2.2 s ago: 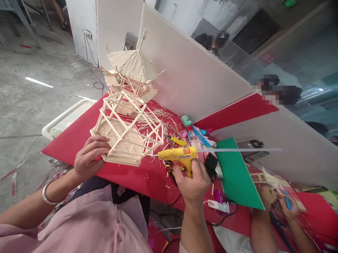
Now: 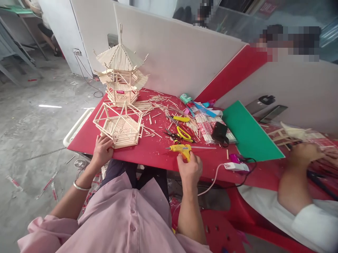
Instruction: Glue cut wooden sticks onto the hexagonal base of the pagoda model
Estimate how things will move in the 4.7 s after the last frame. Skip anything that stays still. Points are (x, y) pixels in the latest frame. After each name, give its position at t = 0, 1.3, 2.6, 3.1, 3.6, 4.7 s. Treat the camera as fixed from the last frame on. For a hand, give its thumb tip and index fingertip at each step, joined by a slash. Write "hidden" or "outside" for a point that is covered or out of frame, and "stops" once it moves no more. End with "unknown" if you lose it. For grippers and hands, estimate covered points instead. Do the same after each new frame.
yellow hot glue gun: (182, 150) (182, 153) (179, 143) stops
left hand: (109, 147)/(116, 144) (150, 163)/(154, 164) (116, 143)/(114, 149) (119, 144)/(115, 151) (120, 145)/(120, 148) (119, 145)/(119, 145)
right hand: (182, 154)/(189, 151) (183, 158)/(189, 155) (135, 150)/(132, 149) (135, 151)/(132, 150) (137, 148)/(136, 145) (142, 124)/(142, 122)

